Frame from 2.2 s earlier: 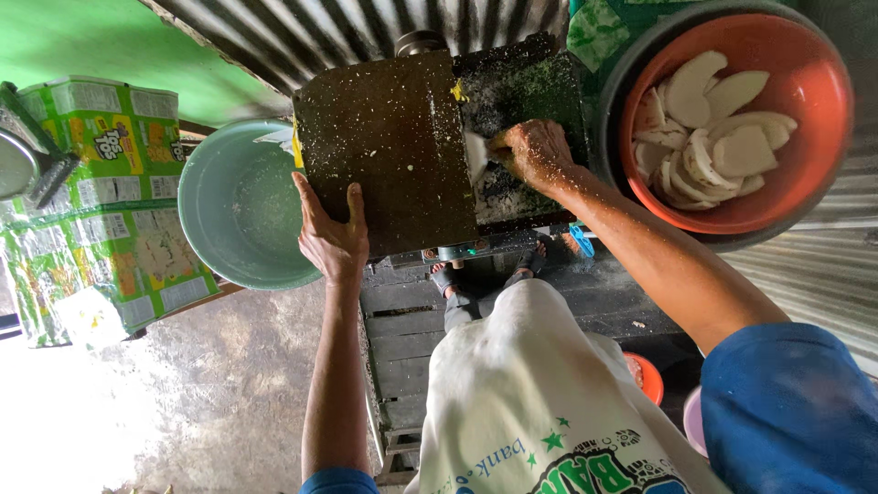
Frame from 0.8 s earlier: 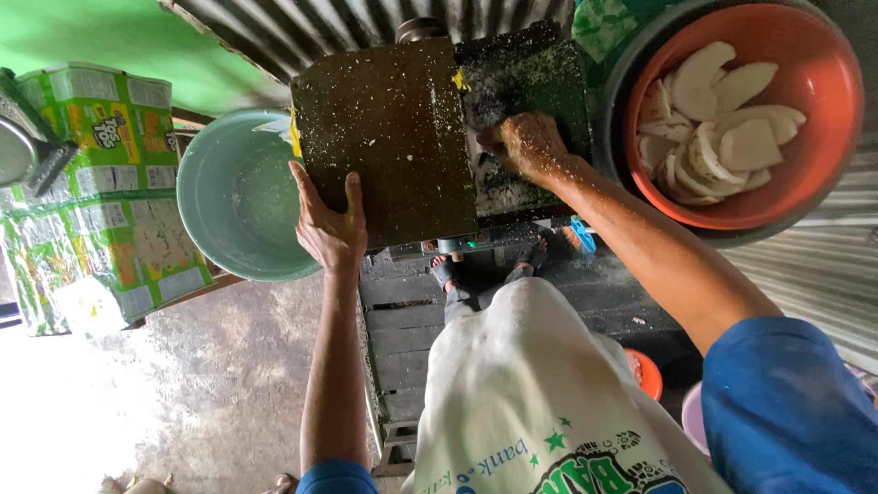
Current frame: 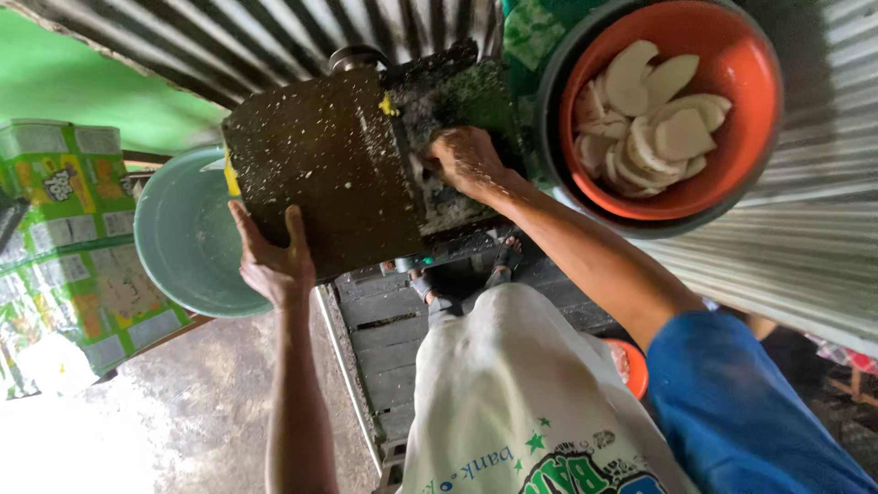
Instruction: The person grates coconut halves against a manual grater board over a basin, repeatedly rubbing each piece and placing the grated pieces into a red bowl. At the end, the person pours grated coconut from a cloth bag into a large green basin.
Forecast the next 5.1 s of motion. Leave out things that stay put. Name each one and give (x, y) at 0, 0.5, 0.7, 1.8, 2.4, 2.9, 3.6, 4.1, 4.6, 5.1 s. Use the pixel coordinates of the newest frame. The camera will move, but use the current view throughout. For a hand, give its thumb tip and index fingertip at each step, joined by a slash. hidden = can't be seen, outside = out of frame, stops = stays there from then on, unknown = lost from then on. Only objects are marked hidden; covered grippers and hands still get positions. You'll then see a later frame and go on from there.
broad white coconut piece: (682, 134) (682, 134) (682, 134) (673, 93) (716, 48) (534, 100) (439, 142) (442, 153) (443, 157) (439, 163)
oval white coconut piece: (646, 144) (646, 142) (657, 142) (662, 120) (663, 133) stops
right hand: (440, 158)/(432, 160) (646, 168)/(648, 140) (655, 154)/(665, 145) (700, 85)/(704, 87) (740, 38)/(745, 4) (571, 84)/(556, 55) (460, 151)/(453, 112) (465, 164)/(455, 123) (460, 168)/(458, 130) (456, 173)/(456, 131)

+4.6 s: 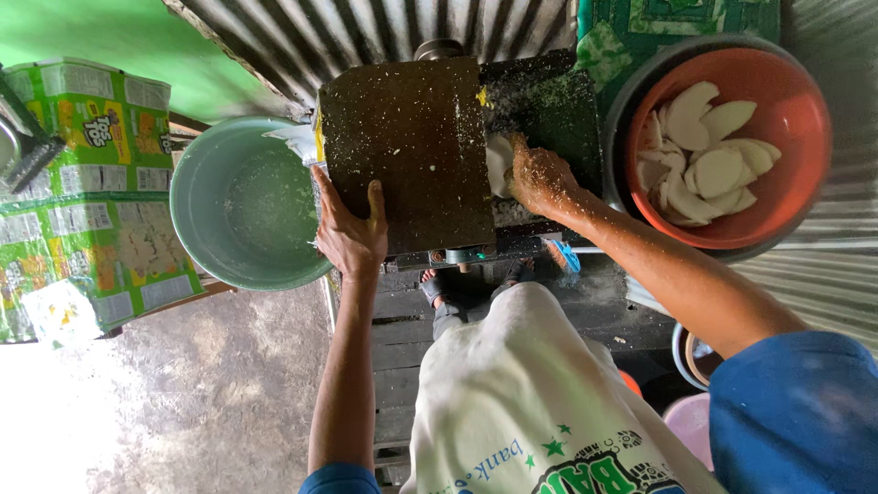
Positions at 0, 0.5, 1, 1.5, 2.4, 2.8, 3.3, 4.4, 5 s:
broad white coconut piece: (499, 163) (493, 168) (495, 168) (496, 166) (494, 167) (493, 166) (491, 168) (490, 172) (496, 183)
right hand: (517, 175)/(520, 140) (511, 180)/(517, 140) (503, 178)/(514, 147) (515, 175)/(504, 148) (510, 168)/(495, 148) (506, 168)/(494, 143) (507, 171)/(492, 143) (498, 190)/(499, 168) (512, 185)/(514, 172)

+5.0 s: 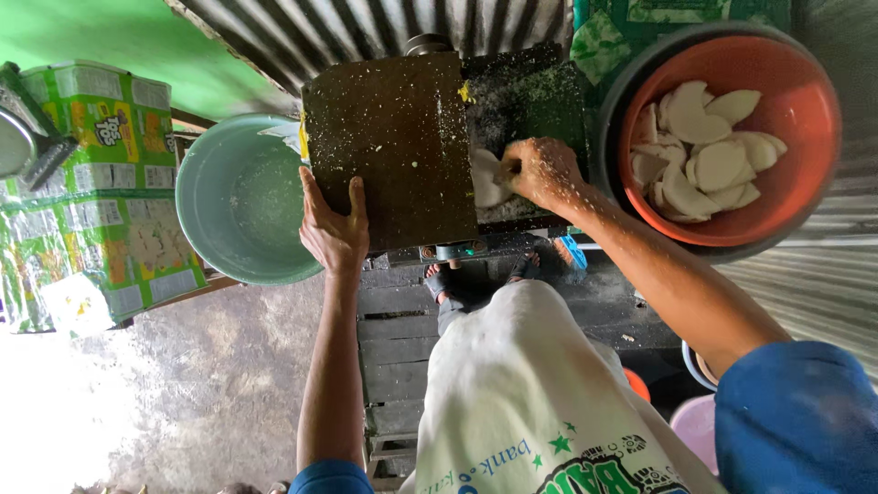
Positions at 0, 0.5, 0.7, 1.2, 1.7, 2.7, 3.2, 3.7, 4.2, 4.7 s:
broad white coconut piece: (488, 177) (498, 157) (492, 155) (489, 156) (487, 156) (484, 156) (487, 143) (482, 144) (483, 147) (484, 155)
right hand: (503, 180)/(505, 166) (513, 160)/(520, 145) (500, 156)/(517, 149) (509, 165)/(509, 157) (511, 162)/(517, 163) (492, 167)/(508, 156) (501, 142)/(507, 132) (515, 142)/(492, 125) (501, 138)/(486, 126) (500, 146)/(484, 134)

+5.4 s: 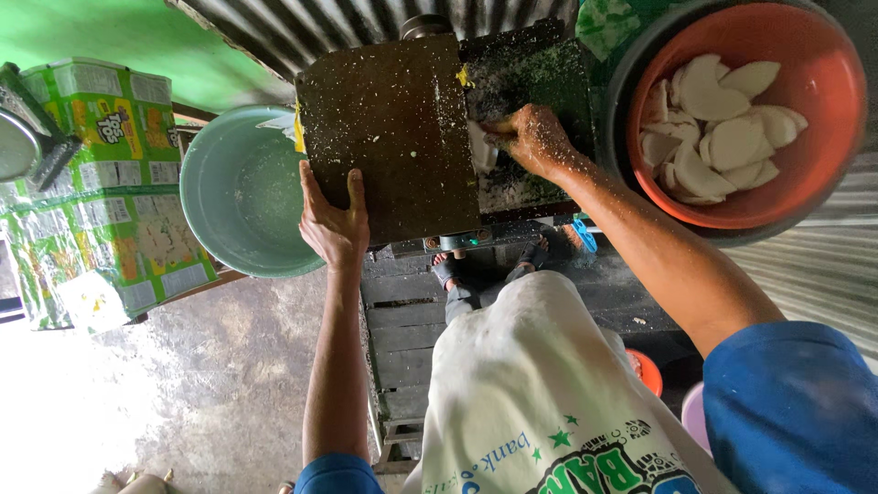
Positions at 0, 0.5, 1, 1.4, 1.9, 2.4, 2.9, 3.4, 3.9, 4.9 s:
left hand: (356, 170)/(298, 161) (354, 170)/(296, 161) (356, 170)/(300, 161) (352, 171)/(298, 164) (353, 172)/(299, 163) (353, 171)/(297, 162) (352, 172)/(299, 163) (351, 172)/(298, 163) (350, 173)/(296, 166) (338, 177)/(286, 168)
right hand: (489, 141)/(483, 128) (494, 147)/(487, 129) (500, 146)/(492, 138) (497, 150)/(490, 141) (491, 155)/(488, 146) (489, 156)/(484, 147) (494, 158)/(484, 148) (491, 144)/(489, 162) (496, 145)/(503, 155) (501, 139)/(506, 148)

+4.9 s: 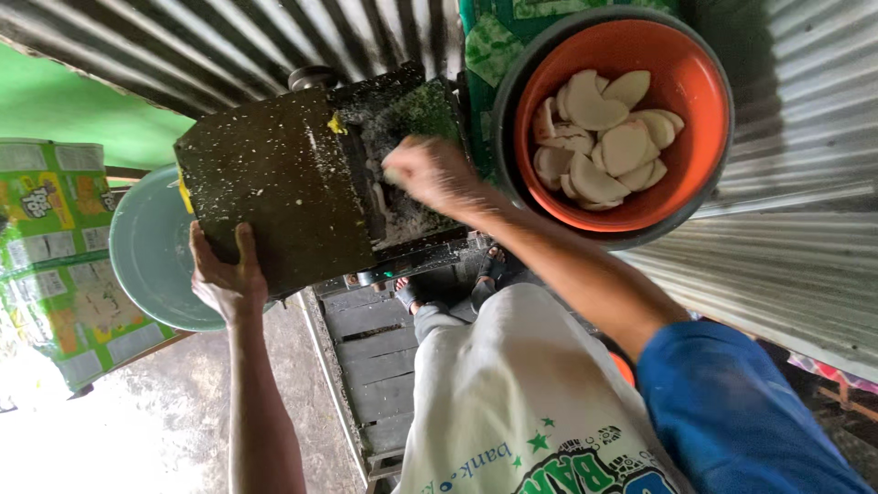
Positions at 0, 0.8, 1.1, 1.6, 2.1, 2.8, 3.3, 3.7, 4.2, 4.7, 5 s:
curved white coconut piece: (590, 103) (584, 98) (528, 99) (397, 149) (406, 167) (401, 168) (392, 167) (389, 167) (387, 170) stops
left hand: (243, 225)/(191, 223) (243, 225)/(202, 221) (250, 218)/(209, 212) (268, 209)/(215, 207) (271, 211)/(218, 206) (267, 214)/(209, 211) (263, 213)/(199, 211) stops
right hand: (395, 170)/(402, 178) (604, 94)/(610, 76) (553, 92)/(553, 65) (406, 134)/(415, 119) (422, 150)/(413, 121) (415, 156)/(405, 130) (403, 176)/(400, 148) (404, 171)/(375, 137) (400, 177)/(375, 144) (405, 177)/(374, 141) (394, 186)/(383, 154)

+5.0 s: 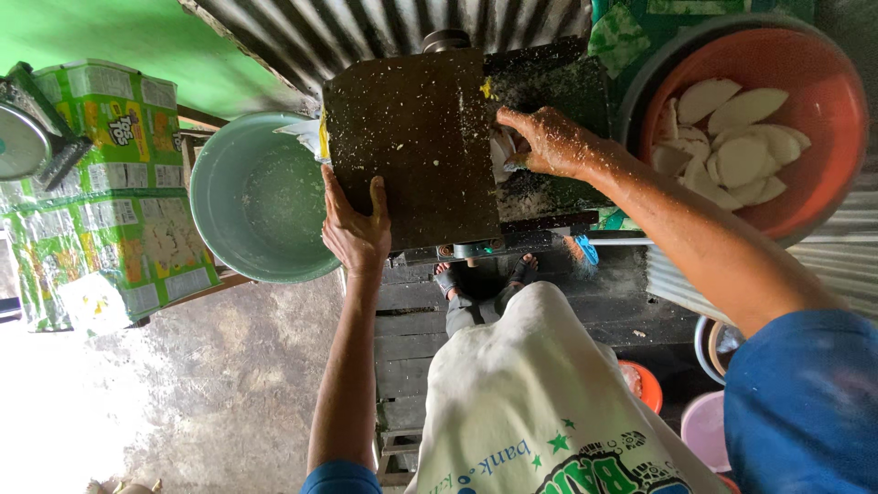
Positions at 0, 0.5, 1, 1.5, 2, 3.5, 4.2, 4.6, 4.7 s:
right hand: (508, 166)/(504, 132) (505, 164)/(498, 136) (519, 168)/(508, 147) (522, 164)/(511, 151) (513, 166)/(512, 155) (514, 167)/(506, 155) (519, 155)/(511, 161) (509, 162)/(502, 155) (508, 161)/(501, 152)

